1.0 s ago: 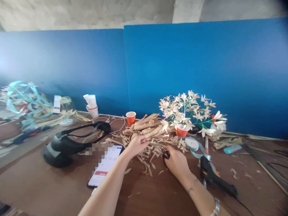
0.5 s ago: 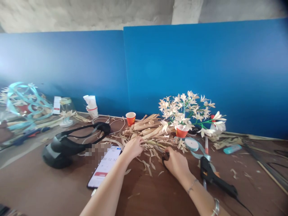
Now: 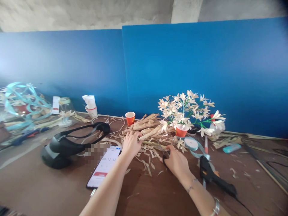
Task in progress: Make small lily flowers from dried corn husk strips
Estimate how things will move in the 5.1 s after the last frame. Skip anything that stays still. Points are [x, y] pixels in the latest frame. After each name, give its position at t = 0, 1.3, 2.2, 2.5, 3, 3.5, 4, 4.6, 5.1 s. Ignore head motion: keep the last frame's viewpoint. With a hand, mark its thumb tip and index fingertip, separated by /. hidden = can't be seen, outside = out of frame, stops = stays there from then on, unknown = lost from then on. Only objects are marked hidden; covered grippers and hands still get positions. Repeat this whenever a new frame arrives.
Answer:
black-handled scissors: [165, 155] [163, 162] stops
small corn husk strip: hidden [157, 149] [158, 148] [160, 149] [161, 149] [161, 148] [162, 149] [153, 145] hidden
left hand: [140, 140]/[141, 137] [154, 153]/[156, 152] [157, 149]/[159, 151] [158, 150]/[158, 152] [156, 147]/[157, 150] [155, 146]/[156, 147] [159, 150]/[159, 153] [150, 144]/[151, 146] [148, 156]/[149, 157]
right hand: [163, 158]/[166, 149] [160, 152]/[160, 157] [162, 151]/[160, 150] [164, 151]/[163, 153] [168, 149]/[168, 147] [167, 149]/[167, 152] [165, 151]/[166, 152] [165, 151]/[163, 153] [160, 161]/[159, 165]

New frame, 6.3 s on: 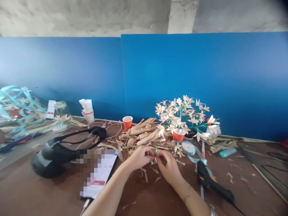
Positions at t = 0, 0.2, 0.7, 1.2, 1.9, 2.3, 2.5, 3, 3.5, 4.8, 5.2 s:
small corn husk strip: [155, 158] [156, 158] [156, 156] [156, 155] [155, 157] [156, 157] [156, 156] [155, 157] [158, 156] [156, 156] [149, 156]
left hand: [152, 158]/[154, 159] [153, 159]/[154, 160] [152, 158]/[154, 159] [153, 156]/[155, 157] [153, 158]/[154, 159] [154, 160]/[154, 162] [153, 157]/[155, 158] [152, 157]/[155, 159] [155, 157]/[155, 160] [150, 153]/[150, 156] [145, 156]/[148, 158]
right hand: [159, 158]/[158, 159] [160, 157]/[158, 159] [158, 157]/[158, 160] [158, 155]/[157, 159] [158, 156]/[157, 160] [159, 157]/[157, 160] [159, 156]/[158, 159] [158, 158]/[157, 162] [159, 159]/[160, 163] [163, 158]/[161, 160] [157, 163]/[152, 161]

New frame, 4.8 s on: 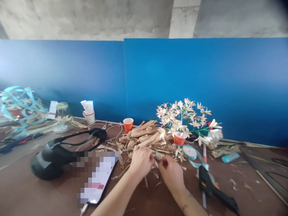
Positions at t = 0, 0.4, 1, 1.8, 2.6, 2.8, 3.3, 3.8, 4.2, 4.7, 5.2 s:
small corn husk strip: [157, 160] [150, 159] hidden hidden hidden hidden hidden hidden hidden hidden hidden
small corn husk strip: hidden hidden hidden [144, 144] [157, 157] [157, 157] [160, 159] [158, 158] [158, 159] [160, 158] [160, 159]
left hand: [150, 156]/[151, 159] [146, 159]/[148, 162] [145, 148]/[148, 149] [144, 145]/[148, 144] [154, 158]/[156, 160] [155, 161]/[158, 159] [156, 160]/[157, 163] [153, 158]/[154, 164] [156, 160]/[157, 162] [154, 154]/[154, 158] [157, 158]/[157, 162]
right hand: [163, 161]/[162, 163] [157, 167]/[153, 165] [156, 165]/[151, 163] [153, 158]/[151, 161] [162, 161]/[159, 161] [163, 160]/[160, 161] [164, 161]/[162, 163] [161, 161]/[158, 162] [162, 160]/[161, 163] [168, 159]/[168, 161] [164, 159]/[163, 163]

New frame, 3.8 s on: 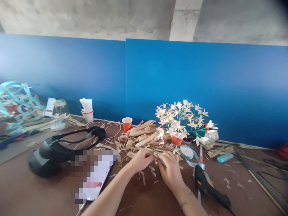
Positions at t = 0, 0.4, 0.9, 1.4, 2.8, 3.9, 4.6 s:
left hand: [151, 157]/[152, 163] [154, 159]/[155, 161] [152, 153]/[153, 157] [156, 157]/[155, 161] [135, 153]/[139, 156] [132, 145]/[138, 147] [142, 154]/[144, 155]
right hand: [159, 160]/[156, 161] [160, 159]/[159, 162] [166, 158]/[165, 160] [162, 158]/[160, 161] [155, 169]/[154, 172] [158, 166]/[155, 168] [157, 166]/[155, 169]

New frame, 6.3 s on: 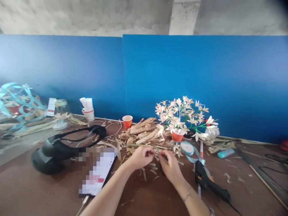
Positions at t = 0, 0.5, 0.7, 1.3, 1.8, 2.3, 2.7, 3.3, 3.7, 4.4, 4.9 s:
black-handled scissors: [161, 167] [161, 167] [161, 167] [161, 167] [161, 167] [161, 167] [161, 167] [160, 161] [161, 162] [158, 158] [158, 157]
left hand: [152, 156]/[156, 156] [152, 156]/[158, 152] [155, 154]/[157, 156] [154, 156]/[155, 158] [153, 152]/[154, 155] [141, 146]/[143, 148] [134, 148]/[139, 149] [131, 151]/[136, 150] [130, 152]/[136, 150] [133, 150]/[137, 151] [137, 136]/[136, 137]
right hand: [161, 155]/[159, 157] [160, 155]/[159, 160] [160, 154]/[159, 161] [161, 157]/[161, 161] [162, 156]/[160, 152] [158, 160]/[156, 165] [163, 160]/[160, 161] [169, 167]/[166, 159] [169, 167]/[166, 157] [162, 160]/[162, 153] [158, 153]/[158, 151]

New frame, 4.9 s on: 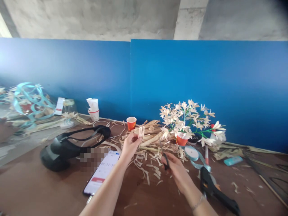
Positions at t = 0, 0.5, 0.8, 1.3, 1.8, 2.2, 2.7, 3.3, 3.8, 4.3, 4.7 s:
black-handled scissors: [165, 161] [162, 164] [161, 164] [163, 164] [166, 163] [167, 163] [165, 160] [165, 161] [169, 160] [172, 158] [164, 167]
wide pale corn husk piece: [140, 133] [140, 136] [146, 143] [146, 143] [146, 143] [146, 143] [146, 143] [146, 140] [162, 154] [162, 150] [147, 137]
short pale corn husk scrap: hidden hidden hidden hidden [157, 153] [162, 159] hidden hidden hidden hidden hidden
left hand: [141, 138]/[140, 139] [144, 141]/[141, 139] [139, 151]/[141, 151] [135, 156]/[137, 156] [158, 154]/[155, 153] [162, 160]/[158, 160] [136, 141]/[137, 136] [147, 143]/[145, 145] [161, 159]/[158, 155] [164, 157]/[163, 161] [148, 140]/[145, 145]
right hand: [163, 157]/[162, 155] [157, 163]/[160, 158] [157, 164]/[159, 159] [158, 162]/[160, 157] [159, 161]/[163, 154] [160, 161]/[164, 154] [161, 160]/[164, 154] [160, 162]/[163, 155] [161, 159]/[166, 152] [164, 156]/[169, 152] [156, 166]/[158, 162]

